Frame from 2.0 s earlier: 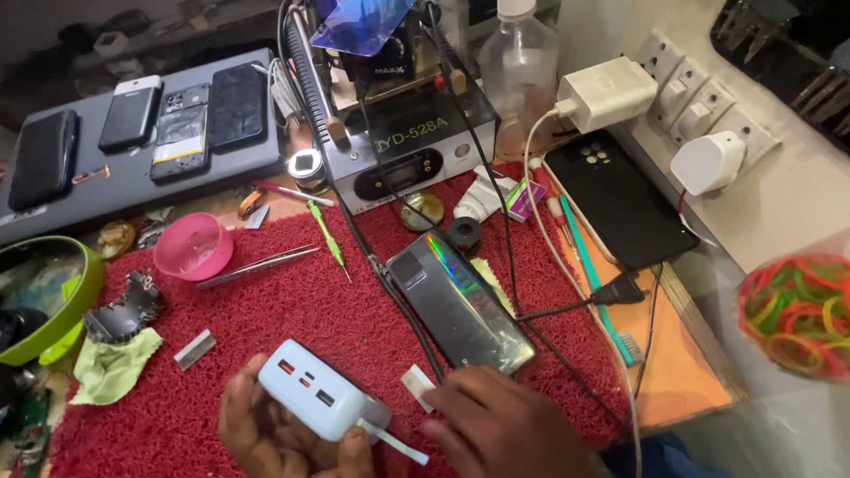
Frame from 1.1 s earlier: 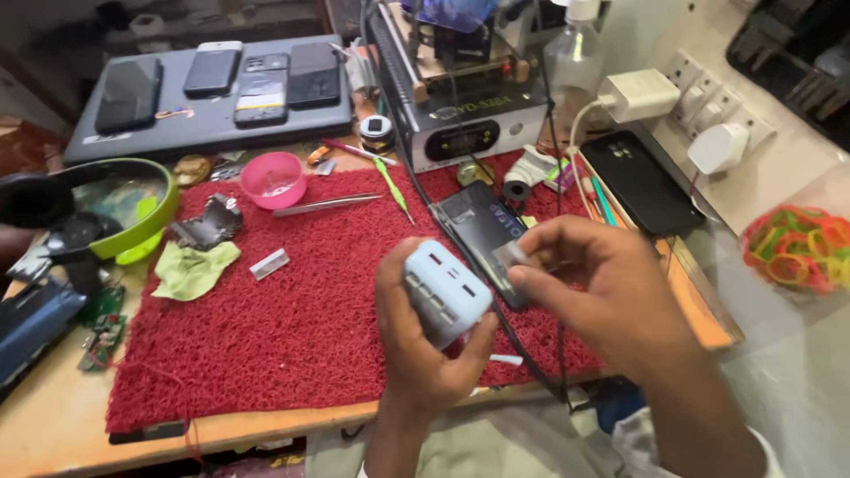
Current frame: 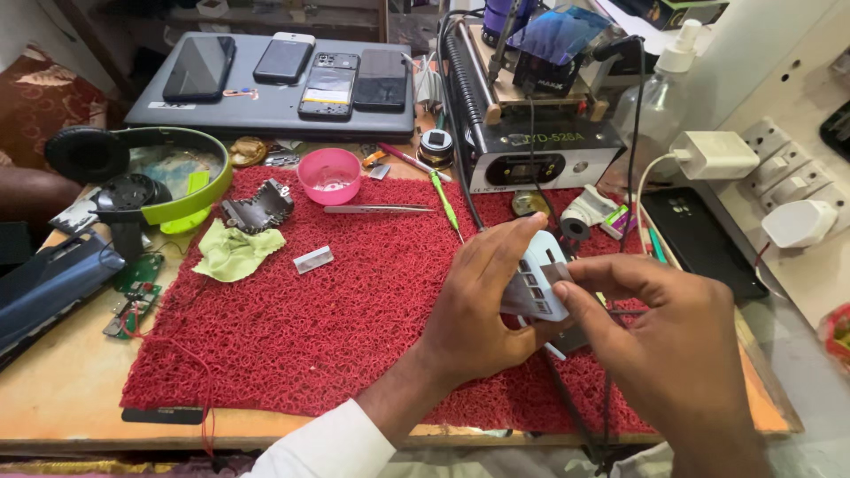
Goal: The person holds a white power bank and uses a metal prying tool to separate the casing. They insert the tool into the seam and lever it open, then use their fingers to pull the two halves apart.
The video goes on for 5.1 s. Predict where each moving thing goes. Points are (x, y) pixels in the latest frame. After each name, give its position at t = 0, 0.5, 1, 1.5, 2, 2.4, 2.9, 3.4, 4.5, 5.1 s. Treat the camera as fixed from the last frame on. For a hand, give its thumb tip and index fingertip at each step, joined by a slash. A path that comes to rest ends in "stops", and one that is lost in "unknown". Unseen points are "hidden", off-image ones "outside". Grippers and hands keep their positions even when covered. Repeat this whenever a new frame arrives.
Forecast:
white power bank: (537, 279) (541, 274) (538, 271) (536, 271) (536, 268) (535, 269) (536, 265) (532, 264) (534, 260) (524, 260)
thin metal blade: (556, 275) (562, 271) (568, 259) (566, 254) (568, 248) (566, 249) (566, 254) (550, 262) (543, 253) (535, 255)
left hand: (564, 317)/(540, 217) (563, 317)/(539, 216) (568, 319)/(537, 212) (568, 319)/(534, 211) (568, 319)/(530, 207) (566, 318)/(529, 205) (561, 312)/(531, 212) (557, 298)/(527, 226) (556, 312)/(526, 233) (553, 314)/(511, 217)
right hand: (568, 290)/(571, 265) (569, 285)/(572, 283) (578, 276)/(571, 272) (575, 274)/(574, 260) (573, 269)/(576, 255) (571, 269)/(574, 254) (570, 271)/(569, 265) (557, 276)/(563, 265) (560, 272)/(552, 279) (551, 278)/(557, 282)

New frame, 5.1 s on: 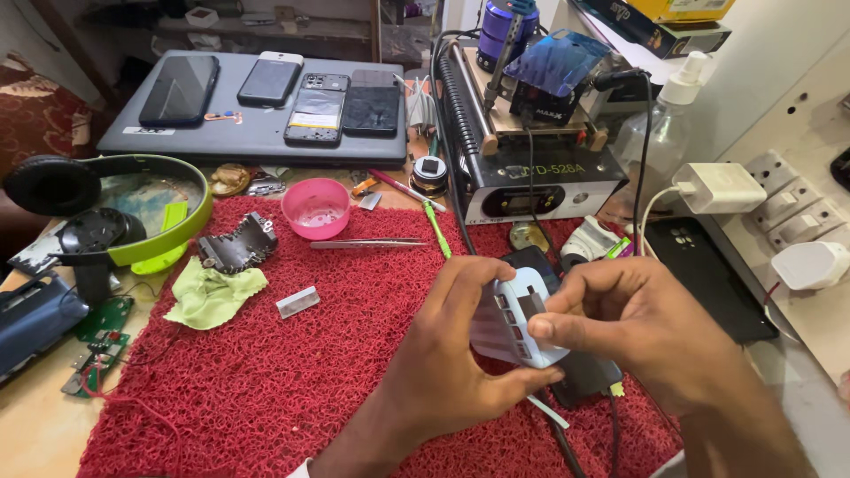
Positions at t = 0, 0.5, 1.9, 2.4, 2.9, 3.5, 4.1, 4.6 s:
white power bank: (521, 319) (522, 323) (516, 325) (514, 316) (523, 360) (516, 378) (504, 387) (504, 385)
thin metal blade: (531, 307) (531, 312) (523, 304) (529, 302) (551, 392) hidden hidden hidden
thin metal blade: (297, 301) (297, 301) (297, 301) hidden hidden (496, 376) (482, 391) (479, 395)
left hand: (553, 378)/(506, 272) (545, 389)/(522, 273) (501, 347)/(504, 266) (311, 303)/(308, 297) (320, 311)/(328, 297) (495, 378)/(494, 340) (481, 377)/(473, 315) (479, 382)/(473, 323)
right hand: (550, 333)/(556, 337) (536, 329)/(518, 252) (530, 319)/(496, 267) (533, 306)/(497, 269) (553, 420)/(510, 320) (564, 464)/(533, 387) outside/(519, 400) (512, 476)/(519, 399)

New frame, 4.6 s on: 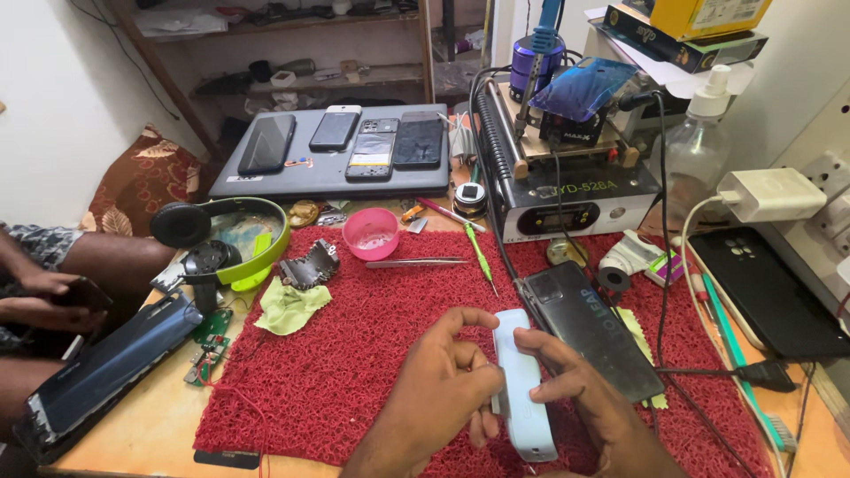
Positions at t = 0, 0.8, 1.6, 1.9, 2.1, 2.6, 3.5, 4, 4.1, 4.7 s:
white power bank: (523, 385) (517, 386) (517, 386) (513, 385) (515, 384) (529, 382) (477, 299) (471, 305) (473, 309) (465, 300)
thin metal blade: (499, 393) hidden hidden hidden hidden (520, 381) hidden hidden hidden (443, 360)
left hand: (497, 380)/(495, 328) (497, 386)/(497, 332) (506, 389)/(490, 310) (508, 393)/(483, 309) (510, 391)/(497, 319) (495, 432)/(548, 305) (467, 297)/(469, 286) (471, 295)/(474, 284) (470, 293)/(474, 288) (467, 286)/(500, 269)
right hand: (532, 470)/(536, 398) outside/(529, 406) outside/(508, 377) outside/(497, 374) outside/(505, 374) (538, 469)/(537, 343) (481, 289)/(474, 279) (496, 303)/(477, 286) (494, 304)/(476, 288) (500, 306)/(500, 294)

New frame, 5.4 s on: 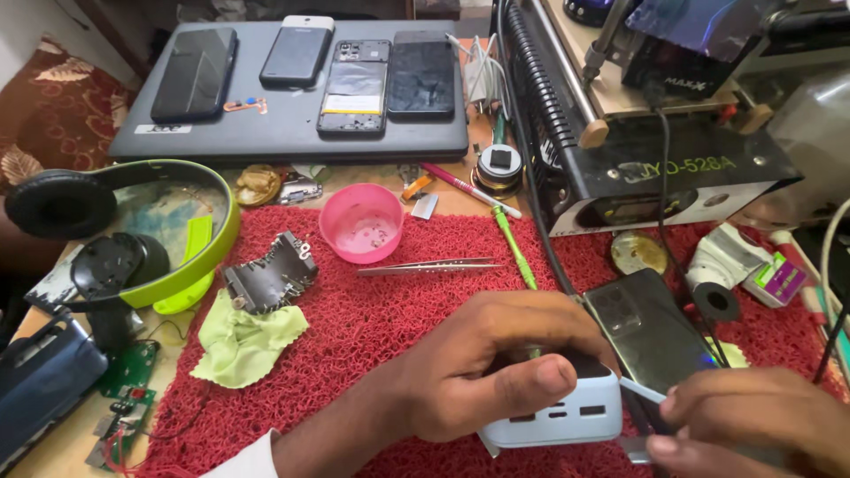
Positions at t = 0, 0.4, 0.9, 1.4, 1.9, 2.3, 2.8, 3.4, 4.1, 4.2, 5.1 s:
white power bank: (551, 402) (541, 386) (539, 385) (539, 384) (550, 388) (551, 387) (554, 388) (551, 371) (551, 364) (550, 363) (551, 384)
thin metal blade: (637, 450) (619, 432) (625, 424) (626, 420) (608, 427) (601, 421) (591, 414) (578, 404) (570, 408) (570, 407) hidden
left hand: (561, 373)/(598, 372) (552, 359)/(577, 357) (557, 358)/(579, 355) (552, 359)/(579, 348) (574, 394)/(586, 367) (580, 381)/(587, 360) (573, 391)/(581, 367) (567, 360)/(584, 346) (568, 346)/(583, 334) (567, 342)/(580, 335) (570, 375)/(588, 358)
right hand: (669, 467)/(660, 451) (657, 471)/(634, 423) (644, 457)/(634, 417) (638, 430)/(649, 412) (626, 441)/(612, 402) (621, 450)/(601, 408) (656, 427)/(620, 408) (613, 456)/(577, 393) (609, 425)/(574, 399) (616, 422)/(577, 397) (628, 456)/(584, 422)

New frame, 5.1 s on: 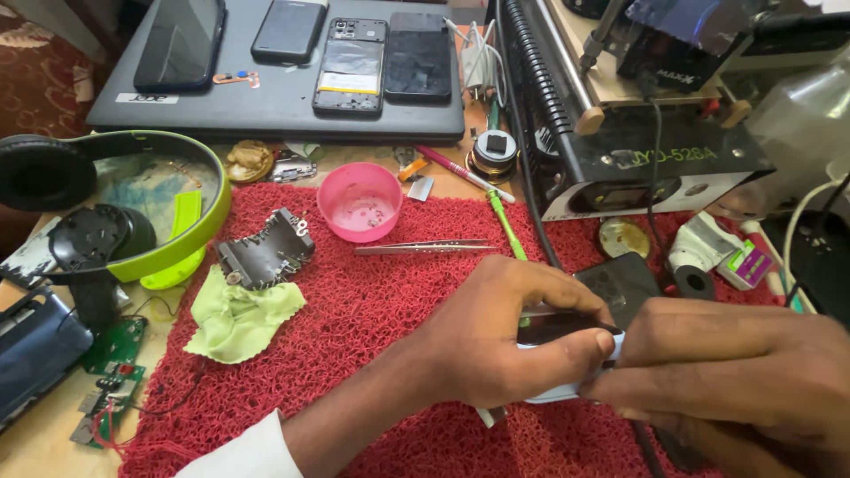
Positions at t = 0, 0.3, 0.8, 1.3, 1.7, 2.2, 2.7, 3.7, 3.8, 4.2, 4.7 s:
white power bank: (568, 358) (562, 363) (475, 270) (458, 259) (461, 260) (458, 296) (460, 277) (465, 279) (466, 283) (463, 281) (474, 282)
thin metal blade: hidden hidden (627, 371) (547, 355) (527, 354) hidden hidden hidden hidden hidden hidden
left hand: (593, 349)/(605, 332) (591, 360)/(601, 337) (456, 215)/(509, 240) (448, 193)/(486, 203) (437, 180)/(490, 171) (451, 209)/(509, 180) (458, 184)/(511, 197) (469, 192)/(512, 190) (469, 196)/(513, 193) (453, 212)/(496, 191) (466, 226)/(504, 204)
right hand: (650, 429)/(605, 396) (628, 424)/(596, 394) (647, 380)/(629, 336) (562, 380)/(537, 323) (562, 387)/(600, 204) (451, 354)/(463, 266) (451, 329)/(457, 261) (446, 334)/(456, 272) (445, 339)/(455, 275) (445, 340)/(466, 238) (449, 337)/(477, 248)

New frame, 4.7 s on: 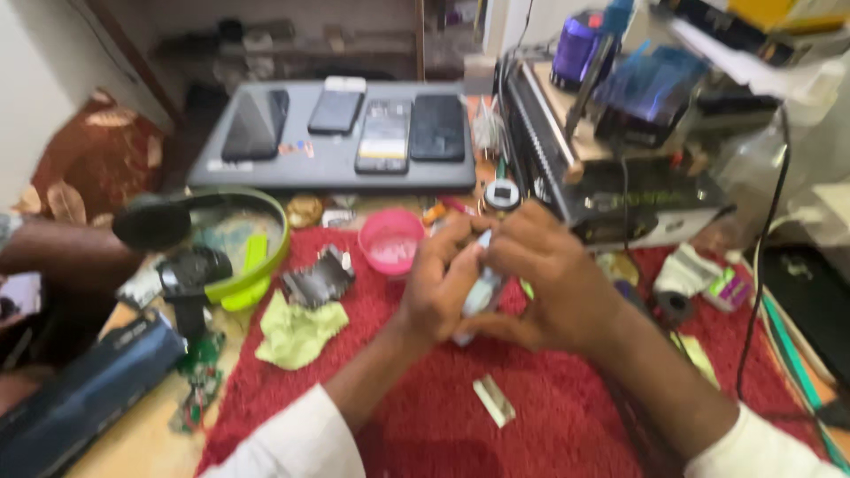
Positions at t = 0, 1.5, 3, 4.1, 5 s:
white power bank: (481, 288) (474, 290) (480, 285) (418, 339) (458, 330)
left hand: (474, 250)/(502, 234) (470, 237)/(497, 222) (456, 247)/(488, 229) (395, 321)/(438, 278) (458, 308)/(486, 258)
right hand: (463, 327)/(481, 262) (455, 324)/(462, 281) (446, 313)/(498, 238) (438, 377)/(436, 330) (522, 334)/(521, 303)

